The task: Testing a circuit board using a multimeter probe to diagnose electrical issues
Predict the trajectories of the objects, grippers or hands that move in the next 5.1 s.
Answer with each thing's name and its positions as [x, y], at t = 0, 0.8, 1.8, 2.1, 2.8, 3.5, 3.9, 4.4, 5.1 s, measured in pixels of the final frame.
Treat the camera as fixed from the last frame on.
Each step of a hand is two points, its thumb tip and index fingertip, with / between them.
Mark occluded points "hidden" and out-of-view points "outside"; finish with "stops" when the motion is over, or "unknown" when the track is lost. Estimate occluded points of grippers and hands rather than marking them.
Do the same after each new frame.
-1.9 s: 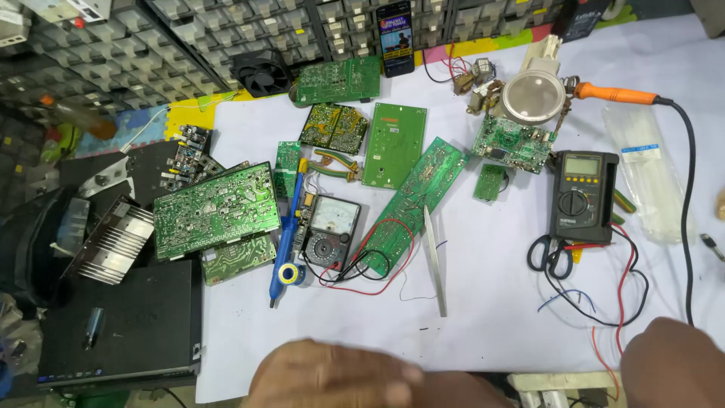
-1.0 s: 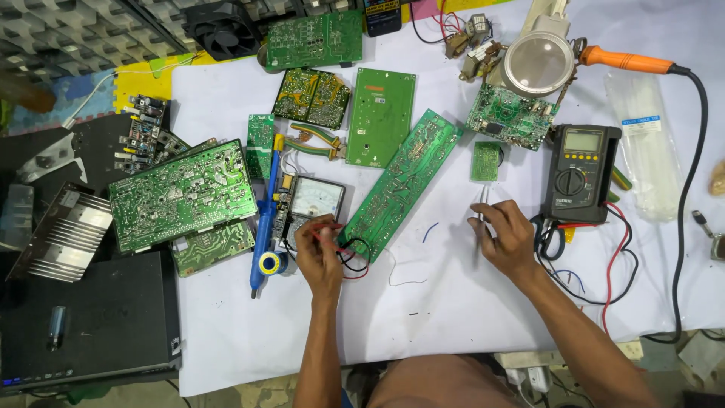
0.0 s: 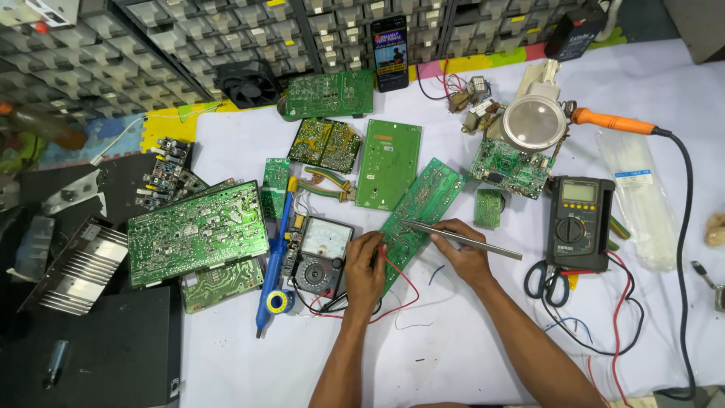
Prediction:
metal tweezers: [462, 239] [453, 259] [441, 239] [446, 232] [447, 227] [441, 231] [446, 229] [456, 220] [448, 221]
red multimeter probe: [378, 252] [397, 246] [357, 256] [376, 232] [384, 238] [381, 240] [382, 236] [385, 230] [389, 229]
left hand: [385, 246]/[384, 236] [386, 255]/[385, 239] [364, 245]/[365, 239] [390, 231]/[386, 229] [398, 233]/[393, 233] [394, 235]/[390, 235] [394, 231]/[392, 231] [397, 223]/[394, 224] [401, 225]/[397, 223]

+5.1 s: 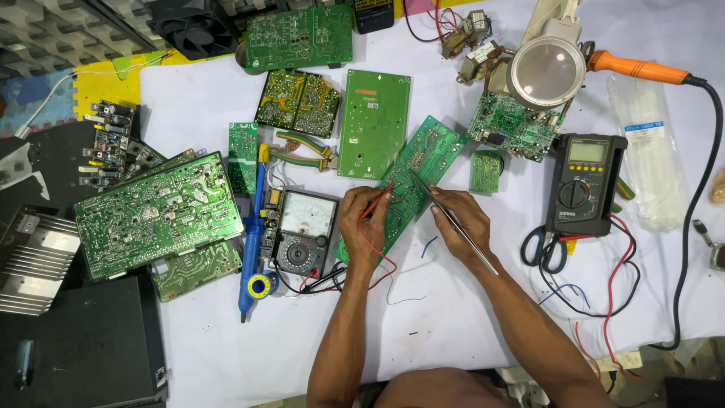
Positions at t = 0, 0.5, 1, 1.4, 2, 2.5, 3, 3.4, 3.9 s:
metal tweezers: [455, 223] [459, 218] [459, 221] [438, 227] [443, 230] [447, 223] [443, 217] [449, 209] [442, 206]
right hand: [432, 204]/[432, 194] [439, 200]/[438, 189] [436, 205]/[435, 195] [424, 215]/[421, 205] [427, 212]/[422, 204] [430, 209]/[425, 200] [422, 205]/[416, 195] [430, 195]/[424, 185] [430, 190]/[425, 177]

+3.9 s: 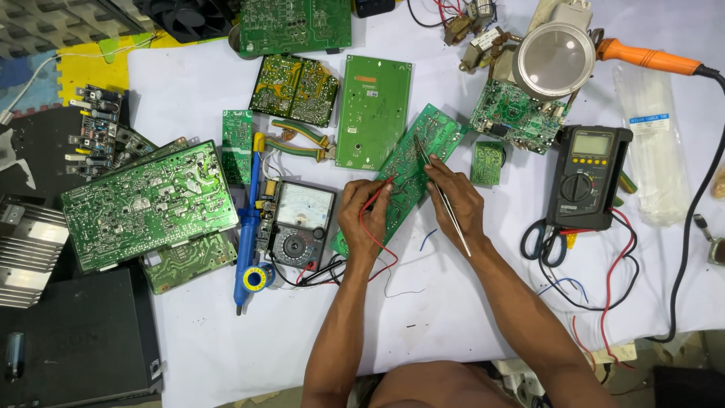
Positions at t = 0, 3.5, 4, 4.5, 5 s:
metal tweezers: [443, 197] [455, 209] [457, 197] [460, 194] [447, 209]
red multimeter probe: [376, 195] [410, 200] [410, 200] [407, 196] [373, 196]
right hand: [430, 180]/[425, 167] [437, 188]/[432, 177] [439, 188]/[441, 168] [443, 186]/[443, 171] [427, 196]/[423, 185]

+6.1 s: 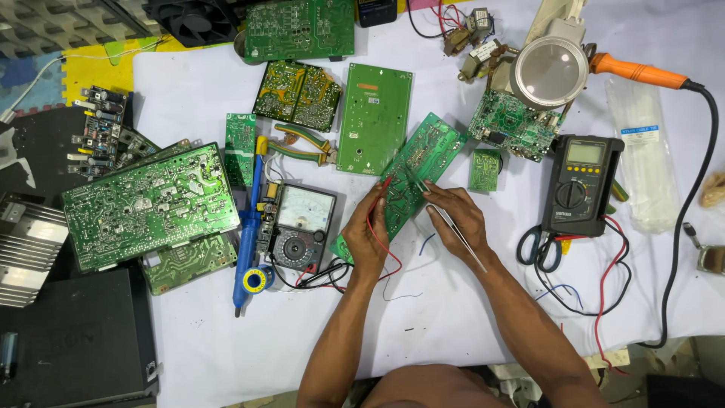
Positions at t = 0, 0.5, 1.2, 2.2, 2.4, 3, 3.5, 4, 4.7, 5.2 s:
metal tweezers: [446, 219] [440, 218] [437, 222] [443, 213] [440, 214] [439, 210] [439, 209] [436, 205] [441, 212] [441, 210]
right hand: [429, 205]/[422, 196] [423, 204]/[417, 193] [416, 207]/[410, 198] [423, 203]/[419, 193] [421, 204]/[414, 195] [420, 200]/[414, 190] [419, 198]/[413, 188] [416, 194]/[410, 183] [421, 199]/[416, 191] [421, 199]/[416, 190]

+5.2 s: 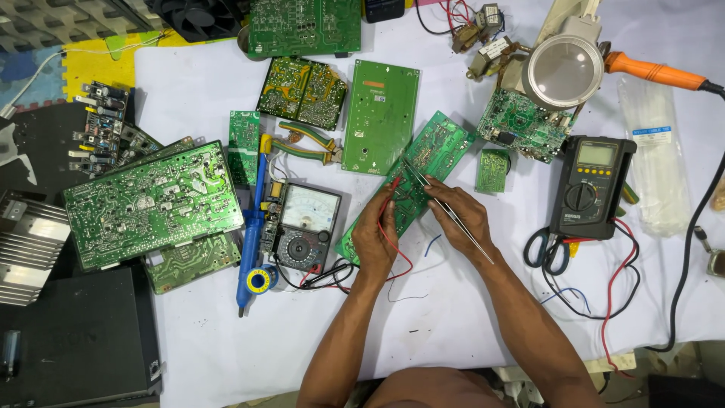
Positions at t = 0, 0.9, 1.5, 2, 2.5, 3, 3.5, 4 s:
metal tweezers: [449, 212] [455, 209] [454, 210] [455, 221] [456, 225] [452, 229] [443, 229] [438, 236]
red multimeter probe: [391, 189] [391, 190] [392, 189] [383, 193] [380, 197] [375, 198] stops
left hand: [389, 202]/[392, 193] [390, 203]/[392, 194] [388, 202]/[392, 193] [385, 199]/[387, 192] [378, 200]/[381, 194] stops
right hand: [428, 200]/[423, 191] [434, 199]/[430, 189] [434, 200]/[429, 189] [435, 207]/[430, 197] [430, 214]/[427, 204] [428, 216]/[421, 207] [423, 215]/[416, 207] [418, 217]/[411, 210]

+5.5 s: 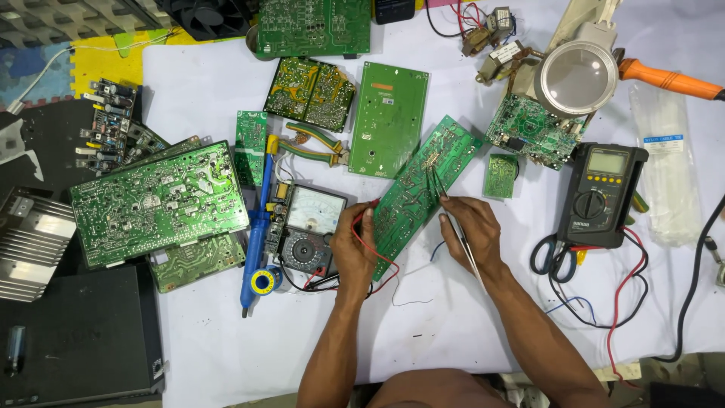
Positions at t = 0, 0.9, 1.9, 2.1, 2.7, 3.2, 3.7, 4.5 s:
metal tweezers: [457, 228] [439, 216] [447, 248] [432, 242] [432, 244] [437, 237] [435, 248] [423, 237]
red multimeter probe: [365, 214] [374, 221] [377, 210] [381, 206] [378, 210] [375, 209] stops
left hand: [369, 210]/[370, 208] [374, 220]/[373, 219] [386, 206]/[383, 206] [386, 205]/[385, 204] [386, 207]/[382, 210] [382, 206]/[379, 210] [378, 205]/[374, 211] [377, 202]/[374, 207]
right hand: [440, 213]/[440, 205] [425, 205]/[423, 189] [423, 227]/[421, 217] [418, 227]/[413, 218] [419, 232]/[412, 223] [425, 226]/[421, 217] [420, 233]/[414, 224] [412, 234]/[407, 224]

